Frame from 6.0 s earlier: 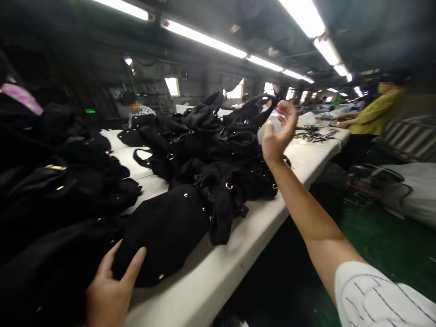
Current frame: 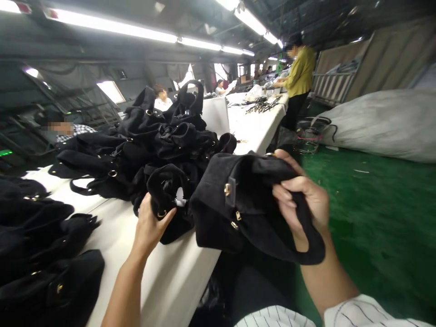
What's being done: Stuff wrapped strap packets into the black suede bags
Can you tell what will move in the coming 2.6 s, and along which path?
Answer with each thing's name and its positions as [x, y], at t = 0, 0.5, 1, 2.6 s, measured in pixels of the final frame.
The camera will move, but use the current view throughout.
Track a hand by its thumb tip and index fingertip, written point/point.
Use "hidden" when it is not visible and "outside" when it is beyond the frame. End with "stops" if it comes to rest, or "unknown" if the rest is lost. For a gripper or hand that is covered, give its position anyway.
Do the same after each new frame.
black suede bag: [168, 202] [175, 195] stops
black suede bag: [242, 204] [149, 276] [142, 288] hidden
right hand: [285, 184]/[278, 156] [154, 257]/[141, 219] [179, 229]/[168, 228] [217, 314]/[202, 294]

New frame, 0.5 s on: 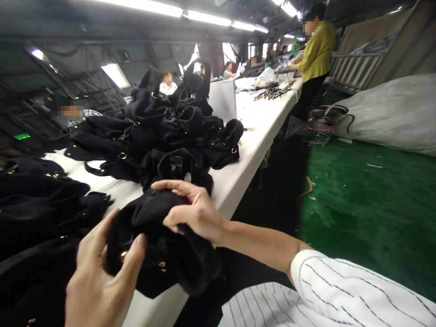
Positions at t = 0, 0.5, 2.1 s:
black suede bag: [160, 241] [153, 255] hidden
right hand: [164, 225]/[151, 193] [185, 208]/[175, 207] [217, 283]/[204, 266]

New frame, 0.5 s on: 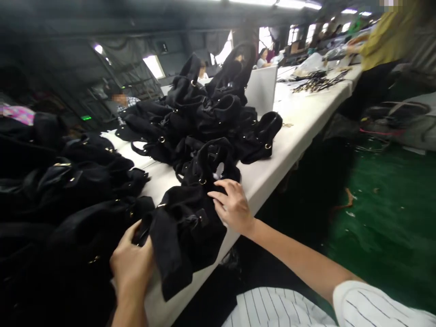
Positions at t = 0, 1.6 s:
right hand: [216, 196]/[208, 193] [235, 273]/[223, 254]

